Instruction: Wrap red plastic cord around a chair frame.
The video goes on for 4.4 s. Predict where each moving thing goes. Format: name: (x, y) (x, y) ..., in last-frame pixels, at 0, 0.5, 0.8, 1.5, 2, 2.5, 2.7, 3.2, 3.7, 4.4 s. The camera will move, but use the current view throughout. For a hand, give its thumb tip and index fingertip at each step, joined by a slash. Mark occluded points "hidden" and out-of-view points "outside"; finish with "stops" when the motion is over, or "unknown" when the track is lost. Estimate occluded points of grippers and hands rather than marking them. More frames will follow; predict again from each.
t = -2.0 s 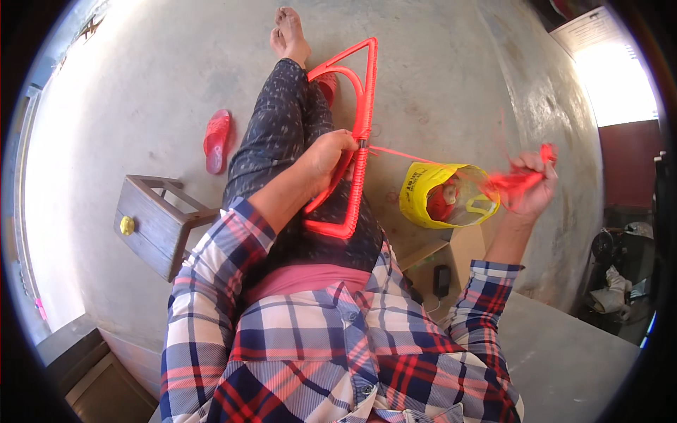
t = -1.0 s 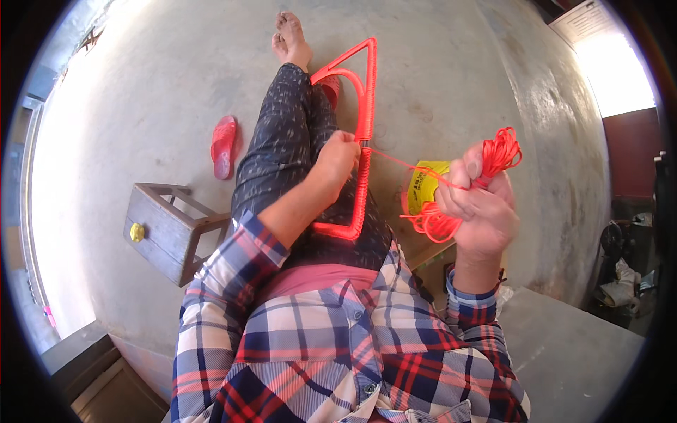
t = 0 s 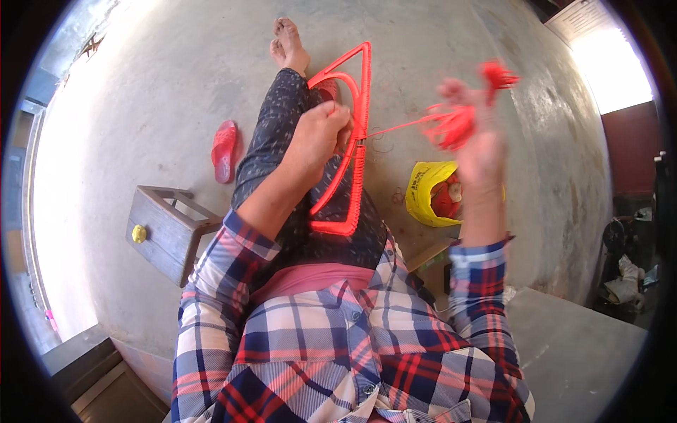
bundle of red plastic cord: (471, 109) (575, 200) (457, 195) (368, 182) (515, 140) (603, 312) (600, 273) (365, 193) (485, 89) (473, 189)
left hand: (350, 117)/(351, 129) (349, 141)/(354, 144) (362, 167)/(362, 150) (342, 176)/(347, 170) (352, 147)/(358, 150) (359, 147)/(364, 149) (364, 144)/(365, 123) (347, 170)/(339, 181) (352, 127)/(354, 139) (358, 153)/(352, 136)
right hand: (479, 94)/(458, 88) (583, 192)/(575, 199) (467, 184)/(452, 190) (362, 175)/(356, 174) (555, 105)/(543, 109) unknown

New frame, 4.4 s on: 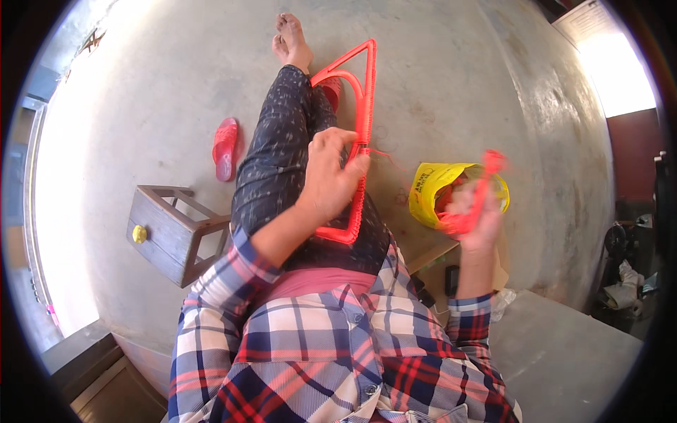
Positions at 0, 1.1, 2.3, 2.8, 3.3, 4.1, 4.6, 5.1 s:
bundle of red plastic cord: (478, 196) (365, 198) (371, 173) (370, 169) (503, 166) (529, 204) (368, 199) (344, 147)
left hand: (361, 158)/(355, 139) (344, 189)/(346, 178) (350, 169)/(354, 162) (354, 167)/(358, 159) (359, 151)/(366, 148) (367, 162)/(368, 149) (345, 183)/(341, 181) (340, 139)/(337, 136)
right hand: (493, 182)/(478, 187) (386, 169)/(375, 169) (400, 157)/(396, 149) (368, 178)/(366, 178) (538, 123)/(521, 122) (531, 218)/(547, 171) (364, 179)/(358, 169) (356, 152)/(360, 140)

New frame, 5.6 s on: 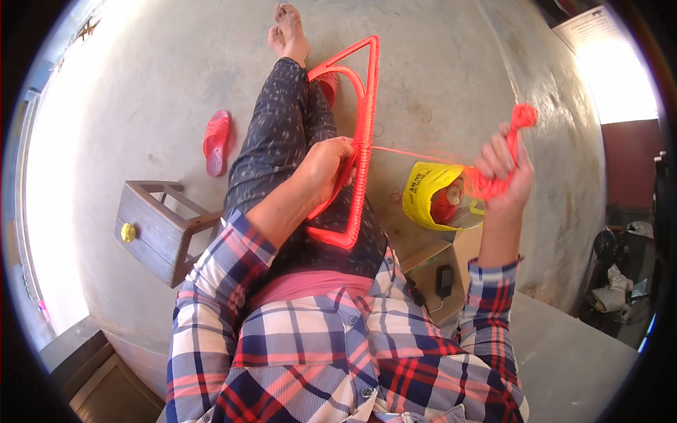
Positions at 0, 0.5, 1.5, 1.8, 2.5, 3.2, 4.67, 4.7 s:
bundle of red plastic cord: (504, 159) (503, 221) (344, 192) (345, 188) (350, 181) (470, 165) (370, 202) (364, 200)
left hand: (352, 150)/(363, 149) (356, 155)/(357, 159) (326, 191)/(327, 187) (330, 190)/(325, 183) (338, 188)/(336, 183) (359, 147)/(364, 148) (329, 167)/(324, 162) (331, 169)/(326, 164)
right hand: (523, 133)/(511, 131) (520, 209)/(513, 205) (359, 181)/(351, 178) (386, 169)/(382, 158) (358, 183)/(349, 176) (474, 150)/(473, 141) (388, 197)/(379, 190) (384, 197)/(376, 190)

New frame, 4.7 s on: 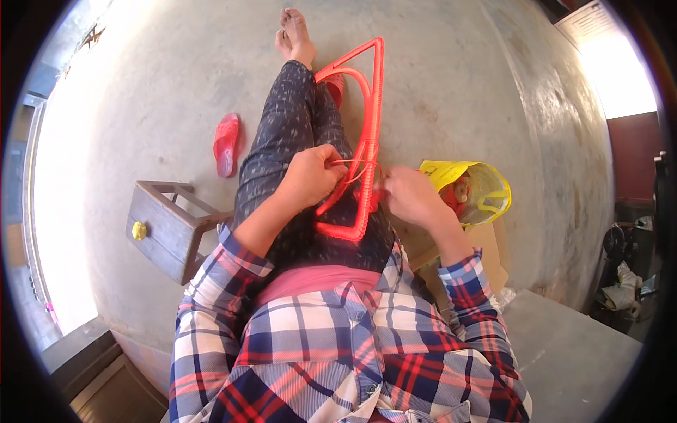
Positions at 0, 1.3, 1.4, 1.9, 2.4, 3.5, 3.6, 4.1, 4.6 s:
red cord-wrapped chair frame: (353, 144) (356, 146) (359, 146) (351, 145) (275, 146) (337, 140) stops
bundle of red plastic cord: (373, 198) (458, 171) (411, 176) (473, 188) (420, 219) (279, 185) (274, 171) (269, 174) (280, 177)
left hand: (340, 167)/(335, 162) (363, 157)/(366, 141) (371, 150)/(374, 144) (360, 147)/(361, 154) (267, 156)/(277, 170) (377, 183)/(386, 178) (355, 151)/(374, 156) (322, 136)/(343, 151) (338, 169)/(336, 163)
right hand: (393, 194)/(384, 188) (452, 152)/(447, 141) (407, 156)/(398, 160) (472, 175)/(476, 180) (432, 206)/(419, 196) (385, 220)/(373, 199) (422, 200)/(413, 188) (423, 203)/(422, 203) (440, 199)/(435, 194)

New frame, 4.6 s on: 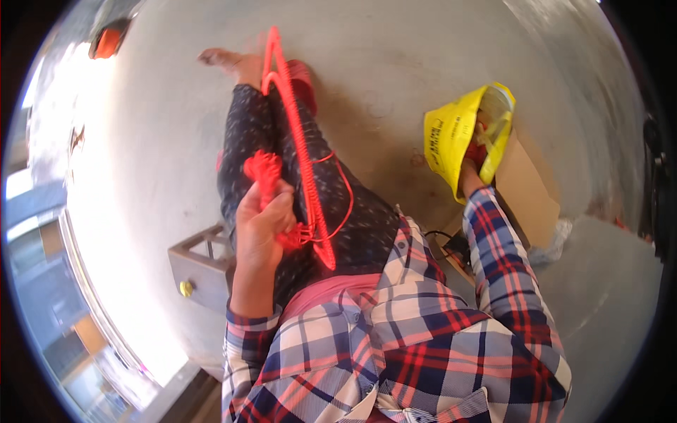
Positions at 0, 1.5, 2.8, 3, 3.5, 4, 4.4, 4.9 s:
red cord-wrapped chair frame: (296, 153) (296, 153) (296, 153) (296, 153) (294, 176) (269, 188) (298, 167) (316, 152)
bundle of red plastic cord: (273, 201) (322, 211) (209, 269) (213, 276) (226, 284) stops
scissors with pale handles: hidden (339, 191) (410, 136) (415, 135) (428, 113) (389, 111) (363, 109) hidden
left hand: (287, 193)/(285, 186) (311, 222)/(300, 222) (214, 275)/(209, 274) (220, 282)/(204, 279) (280, 341)/(282, 340) (296, 305)/(299, 303) (262, 311)/(264, 309) (275, 258)/(275, 249)
right hand: (449, 147)/(443, 142) (334, 206)/(347, 221) (400, 135)/(395, 154) (397, 139)/(394, 157) (395, 120)/(389, 137) (363, 131)/(353, 138) (333, 129)/(346, 132) (423, 184)/(427, 186)

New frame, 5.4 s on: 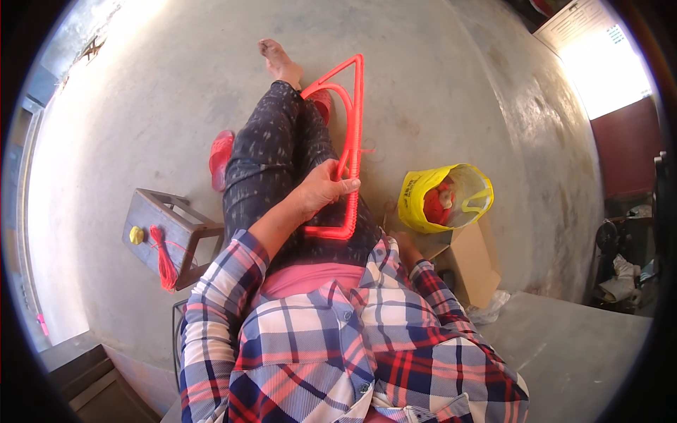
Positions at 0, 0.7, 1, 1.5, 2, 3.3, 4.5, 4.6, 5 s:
red cord-wrapped chair frame: (334, 153) (394, 86) (407, 59) (290, 136) (245, 133) (277, 148) (288, 164) (290, 173) (293, 168)
left hand: (360, 181)/(352, 177) (436, 225)/(418, 188) (448, 230)/(449, 189) outside unknown
right hand: (388, 233)/(386, 240) (508, 127)/(480, 116) (553, 143)/(524, 130) (526, 158)/(486, 145) (482, 111)/(433, 114) (401, 90)/(366, 97) (380, 127)/(359, 130) (376, 141)/(357, 142) (389, 156)/(375, 147)

